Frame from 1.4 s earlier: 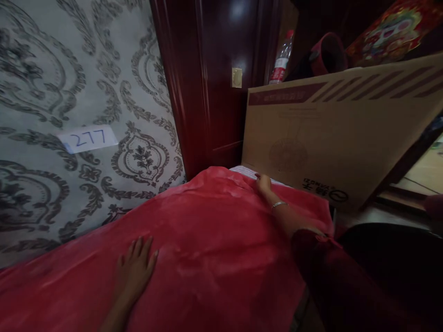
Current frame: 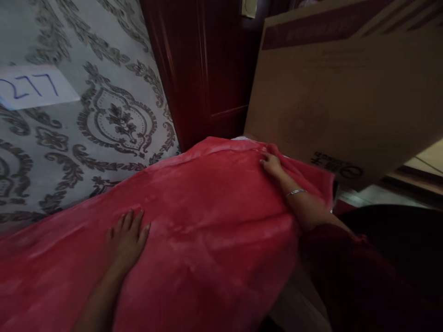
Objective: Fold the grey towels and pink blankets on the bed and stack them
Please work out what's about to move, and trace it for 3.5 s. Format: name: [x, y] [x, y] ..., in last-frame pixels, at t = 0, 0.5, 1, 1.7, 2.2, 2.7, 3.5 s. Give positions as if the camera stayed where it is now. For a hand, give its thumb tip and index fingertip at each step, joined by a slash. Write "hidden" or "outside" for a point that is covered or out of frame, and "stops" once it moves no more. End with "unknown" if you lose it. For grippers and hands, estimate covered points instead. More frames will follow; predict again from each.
coral pink fleece blanket: [159, 244] [138, 274] [127, 296] [154, 259] [171, 220] stops
left hand: [145, 224]/[142, 212] [162, 236]/[162, 236] outside/[233, 322] [242, 329]/[241, 331] [202, 234]/[203, 218] stops
right hand: [261, 158]/[259, 152] [289, 247]/[280, 239] [288, 261]/[271, 247] [308, 246]/[295, 236] [319, 175]/[334, 167] [317, 166]/[315, 161] [312, 173]/[316, 168]

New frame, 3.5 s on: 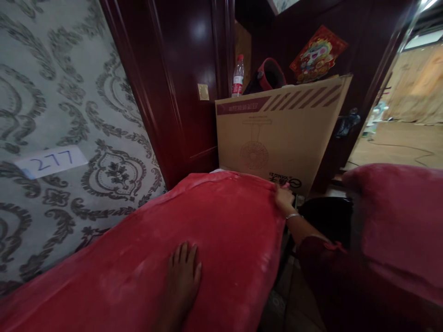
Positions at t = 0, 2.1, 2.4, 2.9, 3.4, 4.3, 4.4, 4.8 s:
coral pink fleece blanket: [163, 258] [177, 262] [181, 257] [192, 281] [192, 290] [181, 302] [181, 304] [171, 314]
right hand: [273, 191]/[276, 187] [235, 176]/[236, 176] [219, 186]/[217, 183] [195, 226]/[189, 222] [197, 234]/[190, 230] [162, 261]/[160, 263] [162, 259]/[161, 263] [160, 251]/[160, 256]

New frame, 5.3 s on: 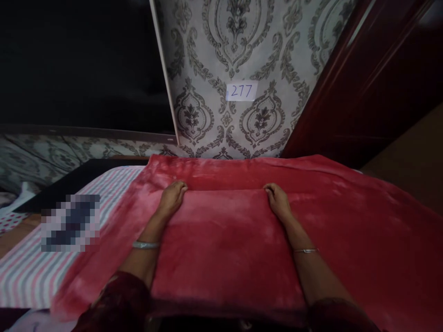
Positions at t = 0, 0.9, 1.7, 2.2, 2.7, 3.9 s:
coral pink fleece blanket: [267, 229] [266, 230] [288, 244] stops
left hand: [185, 188]/[186, 191] [191, 194]/[186, 197] [193, 235]/[190, 238] [143, 204]/[145, 205] [105, 206]/[108, 208] [173, 228]/[169, 234]
right hand: [266, 189]/[262, 190] [277, 192]/[275, 193] [294, 238]/[291, 235] stops

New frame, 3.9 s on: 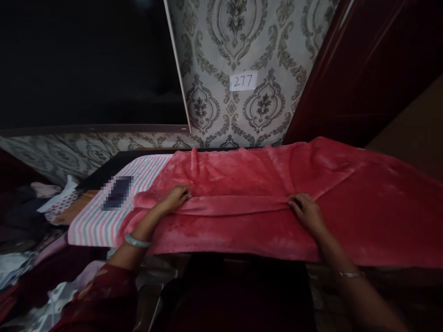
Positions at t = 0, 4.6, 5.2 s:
coral pink fleece blanket: [280, 203] [288, 186] [283, 193]
left hand: [190, 194]/[188, 198] [187, 130]/[183, 132] [188, 149]/[184, 155]
right hand: [288, 200]/[287, 200] outside [288, 162]/[282, 160]

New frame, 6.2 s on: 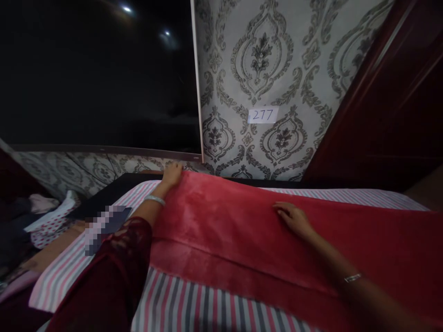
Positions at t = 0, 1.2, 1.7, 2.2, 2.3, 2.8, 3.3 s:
coral pink fleece blanket: [308, 247] [329, 261] [313, 252] [300, 241] [298, 240] [302, 242] [319, 251]
left hand: [183, 176]/[182, 170] [160, 213]/[160, 206] [204, 233]/[215, 229] [185, 196]/[182, 195] [179, 190]/[180, 191] [164, 186]/[165, 188] [155, 225]/[151, 230]
right hand: [278, 211]/[271, 209] [270, 281]/[266, 279] [207, 203]/[207, 206] [203, 200]/[207, 202] [201, 199]/[205, 201] [186, 214]/[184, 209] [284, 287]/[274, 271]

